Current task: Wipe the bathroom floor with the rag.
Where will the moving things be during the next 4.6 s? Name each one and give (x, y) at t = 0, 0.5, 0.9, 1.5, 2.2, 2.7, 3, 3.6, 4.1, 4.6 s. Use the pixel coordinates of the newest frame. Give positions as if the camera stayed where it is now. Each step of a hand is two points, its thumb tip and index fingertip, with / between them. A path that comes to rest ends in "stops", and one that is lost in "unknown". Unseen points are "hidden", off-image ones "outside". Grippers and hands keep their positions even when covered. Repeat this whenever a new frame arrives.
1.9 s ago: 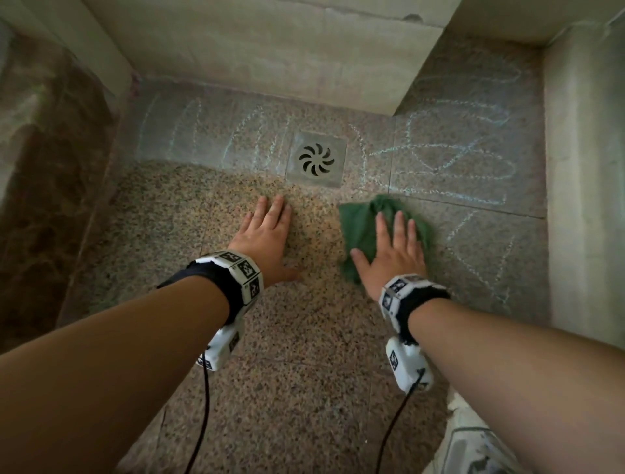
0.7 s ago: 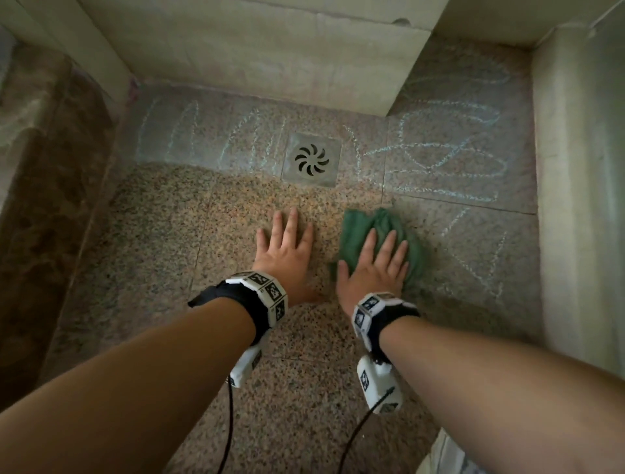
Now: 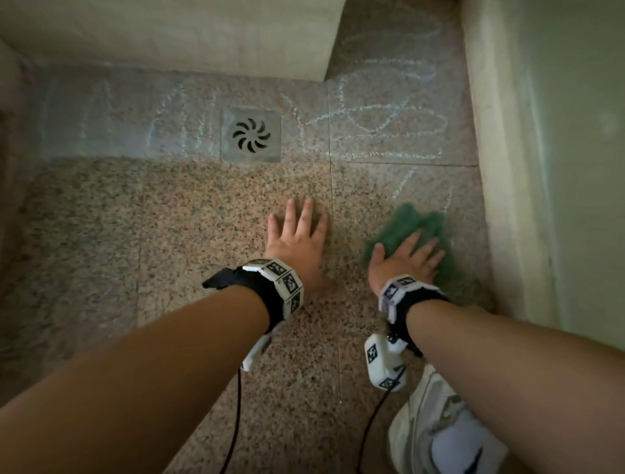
green rag: (410, 242) (456, 248) (357, 211) (382, 210) (359, 211) (451, 201) (354, 195) (444, 185) (278, 181) (242, 207)
left hand: (325, 273)/(323, 210) (341, 282)/(332, 209) (343, 282)/(331, 209) (339, 283)/(332, 208) (340, 283)/(329, 211) (341, 284)/(333, 208) (339, 282)/(329, 209) (338, 279)/(317, 201) (305, 262)/(258, 198) (244, 274)/(200, 213)
right hand: (376, 244)/(418, 229) (427, 248)/(469, 245) (336, 230)/(348, 195) (369, 218)/(389, 181) (342, 225)/(352, 189) (429, 206)/(460, 188) (337, 217)/(346, 181) (420, 189)/(448, 170) (268, 210)/(264, 173) (231, 232)/(219, 191)

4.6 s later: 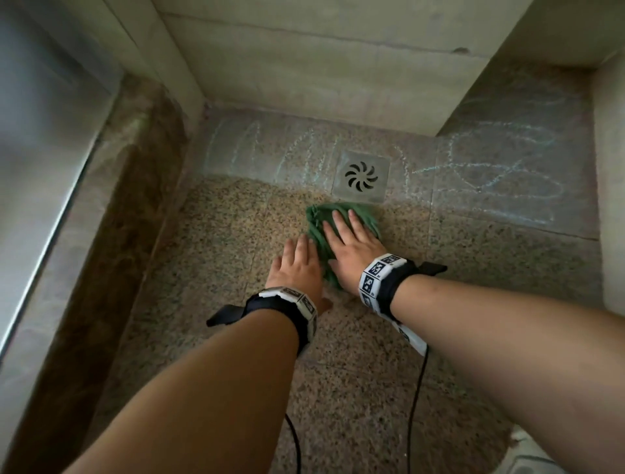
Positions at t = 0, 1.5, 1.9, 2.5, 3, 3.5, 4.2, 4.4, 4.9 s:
green rag: (342, 237) (259, 225) (257, 224) (258, 228) (218, 185) (223, 172) (220, 197) (219, 181) (226, 226)
left hand: (333, 297)/(307, 235) (265, 227)/(246, 197) (281, 227)/(253, 202) (283, 232)/(250, 200) (237, 188)/(207, 157) (241, 176)/(216, 145) (242, 198)/(213, 169) (240, 182)/(208, 155) (251, 227)/(224, 199)
right hand: (328, 257)/(325, 219) (292, 206)/(273, 198) (282, 205)/(266, 192) (301, 217)/(272, 196) (317, 239)/(273, 198) (320, 240)/(273, 198) (310, 270)/(272, 212) stops

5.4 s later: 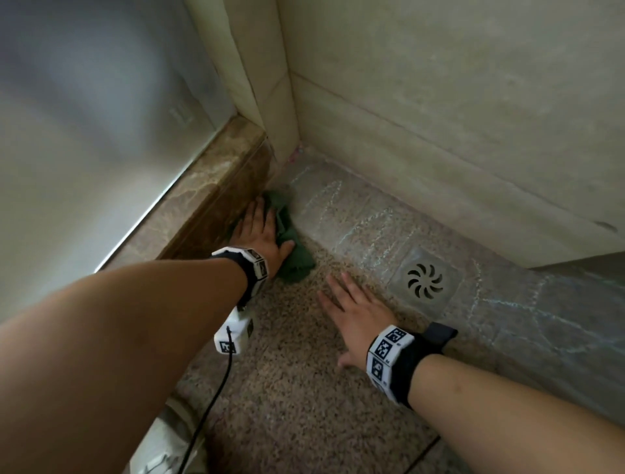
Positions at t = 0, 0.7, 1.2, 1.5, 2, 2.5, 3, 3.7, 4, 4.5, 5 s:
green rag: (273, 237) (311, 244) (275, 232) (288, 237) (309, 245) (289, 213) (323, 204) (304, 203) (297, 202) (354, 227) (303, 212)
left hand: (292, 241)/(271, 206) (331, 262)/(326, 226) (291, 241)/(275, 206) (304, 254)/(307, 222) (327, 262)/(325, 231) (309, 221)/(299, 194) (344, 219)/(336, 190) (320, 221)/(306, 182) (315, 221)/(302, 185) (360, 253)/(366, 214) (321, 238)/(314, 200)

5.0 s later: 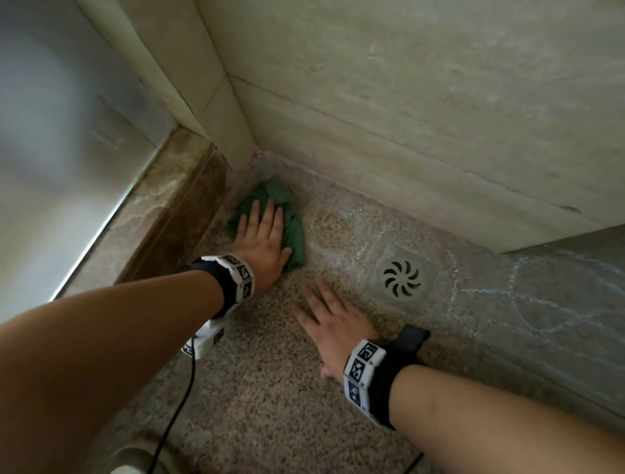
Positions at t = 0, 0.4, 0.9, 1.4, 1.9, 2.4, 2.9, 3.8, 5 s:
green rag: (269, 222) (389, 283) (292, 220) (348, 216) (330, 213) (314, 201) (271, 183) (340, 256) (412, 262)
left hand: (291, 247)/(279, 208) (382, 318)/(401, 278) (304, 240)/(299, 204) (373, 242)/(362, 202) (335, 226)/(341, 197) (329, 232)/(330, 197) (283, 196)/(278, 174) (321, 281)/(323, 231) (366, 318)/(366, 249)
right hand: (317, 372)/(291, 297) (337, 396)/(312, 335) (341, 396)/(308, 337) (340, 395)/(305, 335) (341, 398)/(304, 337) (339, 398)/(299, 311) (339, 397)/(298, 310) (346, 284)/(341, 264) (388, 270)/(400, 233)

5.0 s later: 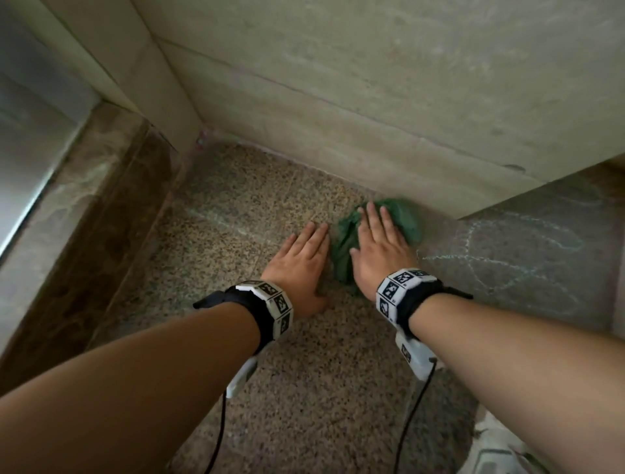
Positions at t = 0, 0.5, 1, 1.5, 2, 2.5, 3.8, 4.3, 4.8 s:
green rag: (375, 236) (358, 252) (453, 273) (420, 261) (404, 237) (330, 200) (318, 193) (298, 187) (395, 237)
left hand: (334, 296)/(328, 226) (333, 293)/(328, 226) (333, 299)/(328, 227) (334, 298)/(328, 226) (335, 299)/(329, 226) (335, 299)/(327, 224) (317, 292)/(281, 214) (309, 293)/(281, 215) (315, 294)/(292, 226)
right hand: (352, 246)/(361, 208) (334, 270)/(335, 230) (426, 271)/(455, 244) (400, 259)/(424, 228) (374, 235)/(404, 207) (320, 211)/(304, 179) (306, 210)/(290, 176) (289, 205)/(274, 167) (373, 247)/(381, 208)

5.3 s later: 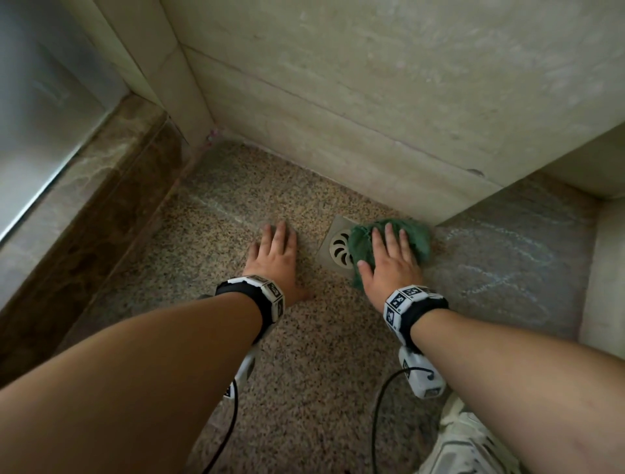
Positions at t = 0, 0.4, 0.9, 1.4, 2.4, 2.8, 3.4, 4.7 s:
green rag: (388, 250) (388, 250) (387, 249) (367, 254) (400, 284) (406, 281) (434, 279) (467, 312)
left hand: (313, 292)/(290, 227) (313, 292)/(291, 226) (313, 292)/(291, 227) (312, 294)/(290, 227) (325, 294)/(340, 234) (361, 311)/(373, 243) (388, 319)/(400, 248) (386, 317)/(402, 244)
right hand: (360, 259)/(377, 227) (360, 259)/(377, 227) (359, 258)/(377, 226) (344, 281)/(348, 241) (368, 296)/(389, 264) (374, 298)/(395, 260) (401, 297)/(422, 256) (436, 319)/(463, 289)

